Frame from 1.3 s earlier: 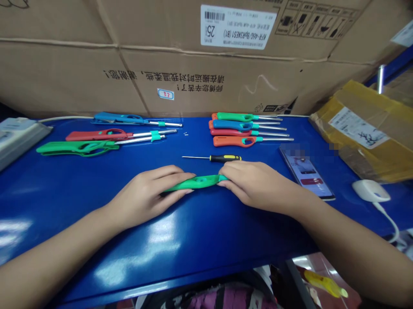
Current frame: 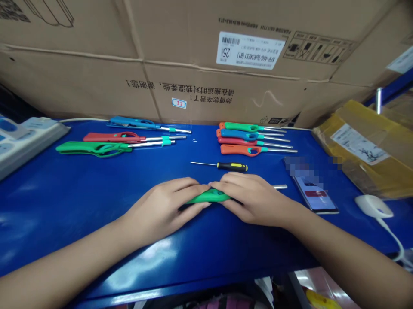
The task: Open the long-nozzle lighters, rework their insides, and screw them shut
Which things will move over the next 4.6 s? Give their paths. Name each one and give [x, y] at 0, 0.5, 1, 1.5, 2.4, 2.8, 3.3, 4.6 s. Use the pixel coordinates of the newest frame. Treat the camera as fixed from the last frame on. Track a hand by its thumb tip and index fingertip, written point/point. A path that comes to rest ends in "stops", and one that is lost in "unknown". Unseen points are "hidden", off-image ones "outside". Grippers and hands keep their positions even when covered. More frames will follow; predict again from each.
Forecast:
green long-nozzle lighter: [212, 196] [204, 197] [240, 127] [241, 127] [255, 130] stops
green long-nozzle lighter: [100, 149] [100, 149] [89, 149] [91, 147] [122, 171] [114, 178] [155, 190] [176, 196]
black and yellow screwdriver: [224, 166] [224, 166] [224, 166] [224, 166] [218, 169] [227, 164] [231, 162] [235, 165]
metal nozzle tube with wires: [148, 144] [148, 144] [154, 145] [153, 145] [183, 170] [179, 173] [215, 195] [221, 194]
left hand: [205, 204]/[213, 191] [204, 197]/[209, 185] [137, 152]/[138, 142] [123, 156]/[130, 146] [150, 183]/[158, 180] [145, 188]/[149, 188] [192, 200]/[191, 198] [199, 204]/[201, 194]
right hand: [219, 200]/[210, 188] [214, 201]/[211, 182] [240, 133]/[238, 126] [241, 131]/[238, 124] [216, 175]/[207, 160] [231, 166]/[225, 166] [238, 163]/[232, 158] [254, 153]/[245, 152]

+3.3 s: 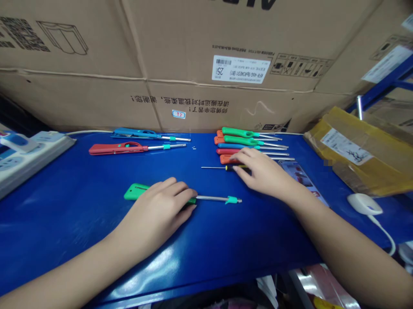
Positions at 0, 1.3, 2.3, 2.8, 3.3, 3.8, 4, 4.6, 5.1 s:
green long-nozzle lighter: [158, 196] [179, 203] [177, 203] [188, 203] [199, 203] [210, 203] [209, 202] [208, 209] [207, 208]
green lighter casing half: hidden hidden hidden hidden hidden [213, 191] [212, 191] [219, 237] [219, 237]
clear lighter fuel tank: hidden hidden hidden hidden hidden [196, 211] [196, 211] [196, 209] [201, 202]
metal nozzle tube with wires: [216, 199] [222, 199] [221, 199] hidden hidden hidden hidden [246, 184] [255, 178]
orange long-nozzle lighter: [231, 160] [240, 156] [240, 149] [240, 153] stops
left hand: [194, 204]/[193, 202] [201, 207]/[203, 198] [184, 220]/[188, 188] unknown
right hand: [235, 168]/[230, 163] [250, 158]/[242, 157] [240, 156]/[241, 147] [243, 155]/[245, 147] [242, 159]/[241, 162] [227, 190]/[230, 194] [228, 186]/[231, 191] [235, 217]/[257, 215] [219, 205]/[220, 203]

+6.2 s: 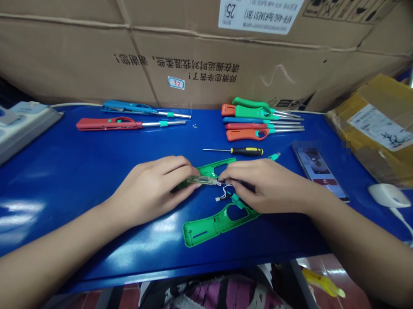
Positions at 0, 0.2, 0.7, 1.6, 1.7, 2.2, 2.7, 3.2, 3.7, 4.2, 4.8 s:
green lighter casing half: [218, 224] [218, 224] [218, 224] [218, 224] [218, 224] [218, 224] [218, 223] [219, 210] [219, 210] [219, 209] [210, 194]
clear lighter fuel tank: [201, 180] [202, 181] [202, 195] [197, 207] [197, 207] [199, 197] [191, 186] [183, 176] [188, 188] [195, 178] [195, 178]
teal lighter trigger: [237, 201] [237, 201] [237, 201] [237, 201] [237, 201] [234, 194] [236, 186] [246, 165] hidden hidden [248, 163]
metal nozzle tube with wires: [270, 159] [268, 159] [265, 161] [244, 183] [243, 182] [232, 177] [232, 177] [232, 177] [254, 178] [254, 177] [252, 185]
left hand: [196, 184]/[198, 178] [197, 186]/[199, 180] [204, 199]/[206, 195] [188, 180]/[196, 176] [188, 176]/[196, 172] [201, 205]/[188, 203] [207, 230]/[201, 208] [203, 217]/[208, 205] [183, 191]/[188, 189] [201, 215]/[196, 196] [197, 204]/[194, 191]
right hand: [232, 184]/[222, 187] [224, 185]/[223, 190] [224, 192]/[227, 200] [239, 183]/[244, 187] [238, 182]/[242, 185] [236, 197]/[237, 196] [237, 192]/[238, 189] [245, 168]/[242, 165] [246, 180]/[244, 180] [244, 179]/[246, 178] [249, 191]/[251, 191]

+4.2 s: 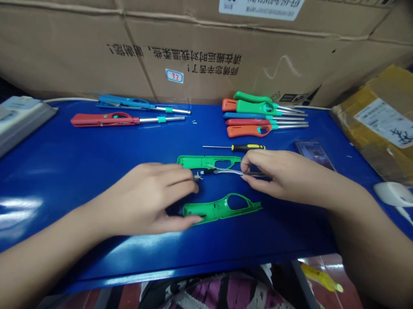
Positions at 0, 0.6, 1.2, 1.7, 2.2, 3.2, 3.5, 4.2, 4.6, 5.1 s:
green lighter casing half: [218, 209] [209, 193] [204, 191] [203, 189] [204, 189] [207, 184] stops
metal nozzle tube with wires: [256, 175] [253, 184] [249, 182] [250, 182] [247, 184] [235, 187] [233, 186] hidden hidden hidden
left hand: [199, 214]/[195, 195] [195, 203]/[192, 189] [192, 201]/[194, 189] [196, 199]/[199, 186] [195, 198]/[198, 188] [202, 193]/[207, 192] [202, 192]/[208, 192] [202, 195]/[209, 193] [198, 187]/[203, 185] [199, 184]/[203, 184]
right hand: [245, 177]/[247, 176] [250, 190]/[252, 190] [245, 186]/[244, 187] [242, 184]/[239, 191] [240, 184]/[248, 196] [229, 193]/[227, 192] [228, 191]/[229, 192] [234, 189]/[234, 194] [230, 194]/[233, 196] [229, 194]/[226, 192]

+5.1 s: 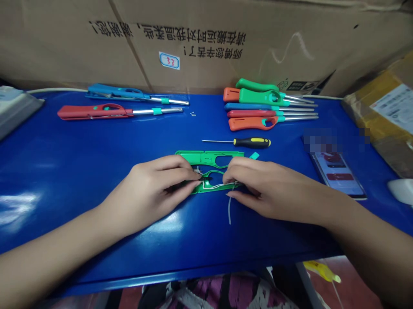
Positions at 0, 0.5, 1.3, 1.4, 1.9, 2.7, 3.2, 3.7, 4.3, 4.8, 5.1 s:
teal lighter trigger: [254, 156] [254, 156] [254, 156] [254, 156] [254, 156] [243, 162] [228, 169] [231, 158] [231, 167] [216, 182] [215, 182]
metal nozzle tube with wires: hidden hidden hidden hidden [237, 184] [247, 186] [247, 186] [247, 186] [247, 186] hidden hidden
left hand: [198, 183]/[202, 182] [198, 183]/[202, 184] [199, 183]/[203, 186] [200, 183]/[203, 186] [196, 186]/[200, 186] [200, 183]/[204, 183] [199, 181]/[207, 176] [199, 184]/[208, 176] [198, 183]/[208, 179] stops
right hand: [231, 193]/[227, 190] [229, 192]/[220, 190] [229, 194]/[221, 195] [228, 196]/[220, 195] [231, 189]/[223, 190] [237, 168]/[239, 163] [224, 174]/[231, 163] [226, 161]/[218, 155] [227, 179]/[236, 163] [226, 176]/[223, 167] [217, 186]/[216, 183]

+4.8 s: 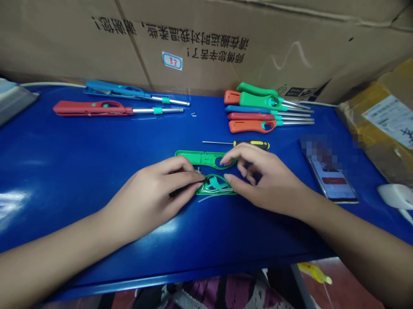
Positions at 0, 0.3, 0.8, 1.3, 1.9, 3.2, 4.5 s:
right hand: [226, 177]/[223, 169] [217, 187]/[216, 184] [215, 185]/[221, 183] [219, 182]/[222, 183] [218, 186]/[223, 187] [215, 179]/[215, 183] [216, 181]/[217, 181]

